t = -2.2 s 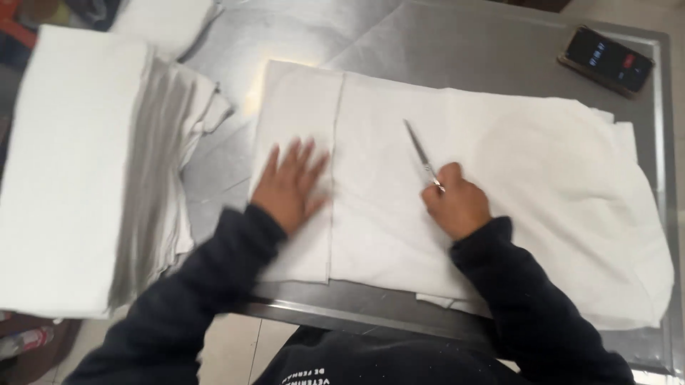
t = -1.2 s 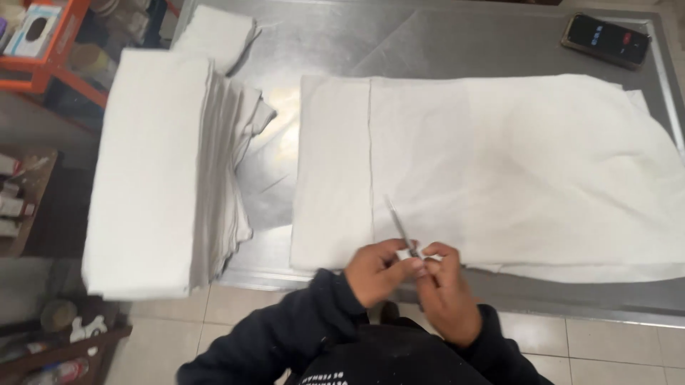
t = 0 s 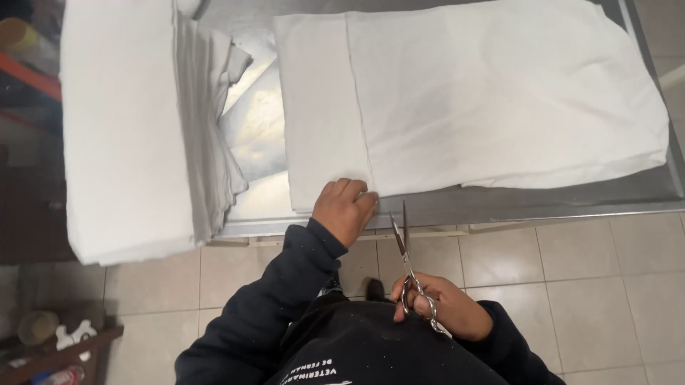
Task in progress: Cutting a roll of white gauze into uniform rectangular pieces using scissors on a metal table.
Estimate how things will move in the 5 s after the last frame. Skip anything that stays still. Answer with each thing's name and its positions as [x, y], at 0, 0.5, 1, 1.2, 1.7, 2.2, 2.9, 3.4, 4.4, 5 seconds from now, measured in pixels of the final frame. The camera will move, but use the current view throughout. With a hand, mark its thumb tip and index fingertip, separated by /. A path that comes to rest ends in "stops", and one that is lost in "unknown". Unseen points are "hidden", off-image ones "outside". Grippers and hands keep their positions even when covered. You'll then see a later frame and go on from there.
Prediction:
metal scissors: [408, 263] [381, 248] [379, 235] [379, 237] [385, 243] [380, 233] [379, 230] [383, 225] [375, 224] [378, 209]
rectangular white gauze piece: [324, 112] [324, 112] [324, 112] [324, 112] [319, 124] [318, 123] [318, 124] [321, 126] [314, 129] [315, 128]
left hand: [371, 208]/[372, 198] [361, 212]/[360, 205] [348, 219]/[367, 220] [351, 198]/[371, 206] [353, 198]/[367, 203] [353, 199]/[367, 206] [347, 191]/[368, 194] [356, 197]/[372, 201] [352, 200]/[368, 200] [355, 206]/[372, 211]
right hand: [414, 297]/[395, 297] [380, 278]/[373, 277] [382, 259]/[374, 266] [381, 263]/[373, 271] [389, 268]/[377, 279] [379, 254]/[372, 265] [378, 253]/[372, 264] [381, 248]/[375, 259] [375, 245]/[372, 259] [380, 230]/[376, 244]

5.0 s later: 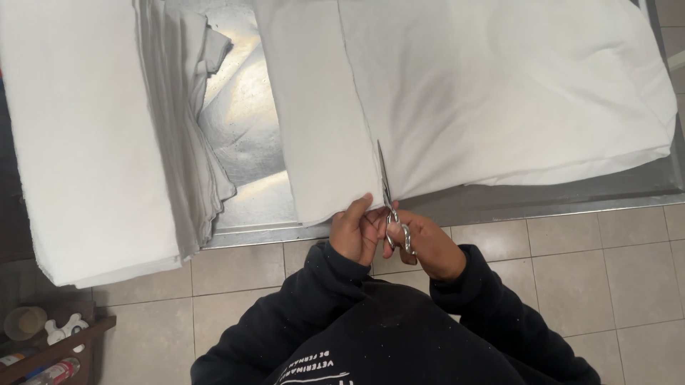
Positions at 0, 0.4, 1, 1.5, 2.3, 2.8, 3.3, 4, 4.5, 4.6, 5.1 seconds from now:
metal scissors: [389, 201] [388, 197] [390, 181] [390, 175] [384, 165] [380, 153] [380, 146] [384, 144] [389, 135] [387, 143] [389, 144]
left hand: [363, 196]/[380, 201] [365, 198]/[383, 204] [371, 203]/[384, 209] [368, 203]/[383, 207] [369, 204]/[380, 201] [369, 204]/[380, 197] [369, 207]/[379, 197] [383, 240]/[393, 208] [412, 262]/[396, 190] [413, 266]/[397, 195] [410, 268]/[400, 203]
right hand: [390, 225]/[385, 237] [391, 218]/[383, 233] [392, 201]/[381, 217] [392, 196]/[384, 213] [384, 180]/[372, 193] [383, 163]/[377, 184] [381, 158]/[376, 179] [387, 160]/[379, 180] [396, 149]/[385, 175] [389, 157]/[382, 180] [396, 165]/[384, 185]

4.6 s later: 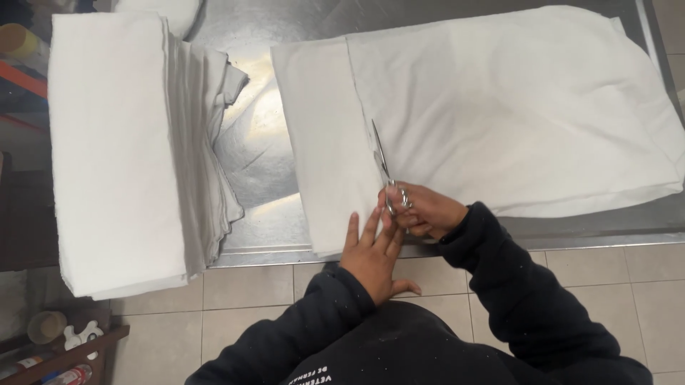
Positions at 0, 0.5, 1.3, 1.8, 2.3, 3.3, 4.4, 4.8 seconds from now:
metal scissors: [386, 171] [389, 172] [379, 162] [380, 154] [377, 141] [373, 120] [368, 122] [347, 107]
left hand: [419, 291]/[400, 219] [417, 292]/[403, 227] [416, 292]/[406, 224] [416, 292]/[409, 224] [417, 292]/[409, 223] [415, 297]/[412, 224] [408, 262]/[415, 203] [398, 261]/[407, 205]
right hand: [389, 184]/[384, 206] [396, 192]/[386, 211] [379, 182]/[376, 197] [379, 169]/[377, 185] [378, 154]/[376, 173] [373, 135]/[372, 152] [365, 139]/[361, 157] [344, 125]/[341, 141]

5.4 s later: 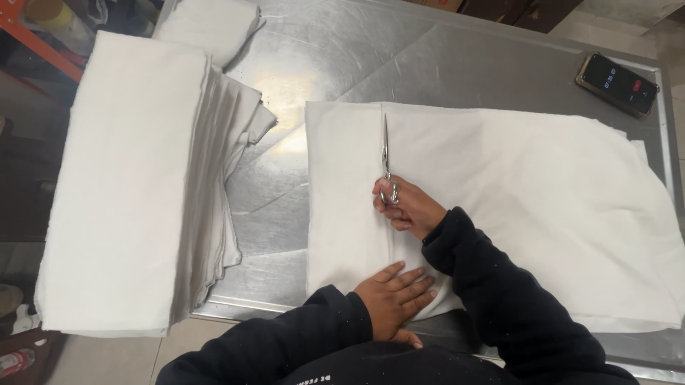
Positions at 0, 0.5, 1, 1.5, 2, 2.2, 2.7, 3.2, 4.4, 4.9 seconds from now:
metal scissors: [385, 160] [388, 152] [386, 144] [389, 129] [391, 120] [389, 116] [465, 154] [504, 202] stops
rectangular white gauze piece: [348, 198] [348, 198] [348, 198] [348, 198] [348, 198] [348, 198] [348, 198] [366, 205] [231, 195] [212, 175]
left hand: [418, 347]/[432, 289] [417, 347]/[431, 290] [415, 343]/[430, 289] [416, 341]/[431, 288] [416, 341]/[432, 290] [417, 343]/[433, 291] [418, 333]/[428, 278] [363, 292]/[323, 262] [178, 350]/[130, 351] [157, 338]/outside
right hand: [382, 178]/[376, 195] [387, 165]/[379, 186] [382, 159]/[378, 177] [383, 146]/[381, 163] [387, 132]/[384, 151] [386, 125]/[383, 146] [454, 178]/[468, 173] [457, 157]/[466, 144] [214, 74]/[224, 69] [242, 153]/[209, 186]

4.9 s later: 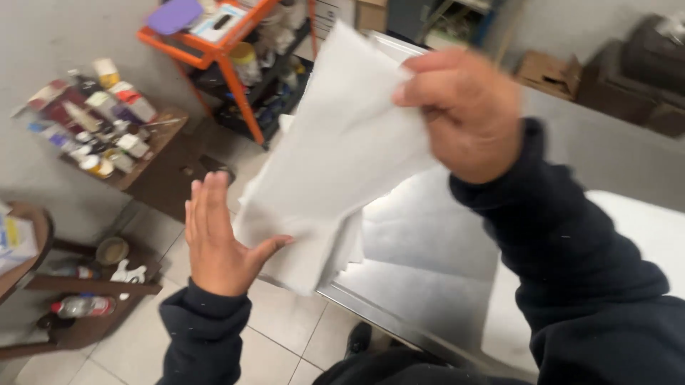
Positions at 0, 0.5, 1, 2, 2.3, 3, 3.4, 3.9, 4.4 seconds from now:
metal scissors: [585, 226] [585, 226] [585, 226] [494, 172] [533, 187] [628, 140] [558, 117] [570, 132] [570, 132]
long white gauze sheet: [621, 235] [621, 235] [621, 235] [579, 226] [537, 257] stops
rectangular white gauze piece: [332, 155] [581, 208] [517, 247] [435, 202] [417, 213] [400, 206] [424, 216] [439, 221] [475, 207]
left hand: [287, 238]/[221, 182] [493, 285]/[497, 273] [499, 287]/[478, 269] [402, 245]/[382, 227] [384, 253]/[367, 232] [369, 247]/[343, 235] [386, 263]/[366, 244] [393, 282]/[408, 257] [443, 303]/[441, 290]
right hand: [424, 84]/[410, 91] outside/[680, 72] [525, 167]/[522, 154] [479, 187]/[498, 176] [506, 211]/[514, 202] [613, 157]/[615, 141] [554, 125]/[548, 119] [457, 139]/[464, 131] [513, 111]/[514, 107]

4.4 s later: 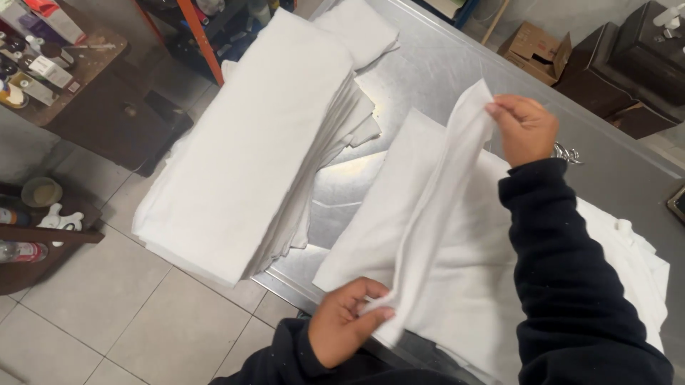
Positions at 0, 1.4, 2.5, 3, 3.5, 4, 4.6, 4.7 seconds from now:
rectangular white gauze piece: [437, 209] [409, 226] [403, 223] [398, 222] [393, 203] stops
left hand: [386, 312]/[386, 297] [360, 299]/[354, 288] [349, 309]/[354, 304] [349, 303]/[348, 298] [341, 304]/[328, 287] [418, 244]/[425, 199] [422, 250]/[436, 200] [425, 251]/[434, 200]
right hand: [495, 108]/[497, 103] [430, 122]/[434, 120] [447, 123]/[451, 118] [438, 120]/[441, 117] [463, 135]/[470, 107] [514, 217]/[513, 210] [473, 342]/[467, 329] [540, 335]/[545, 320]

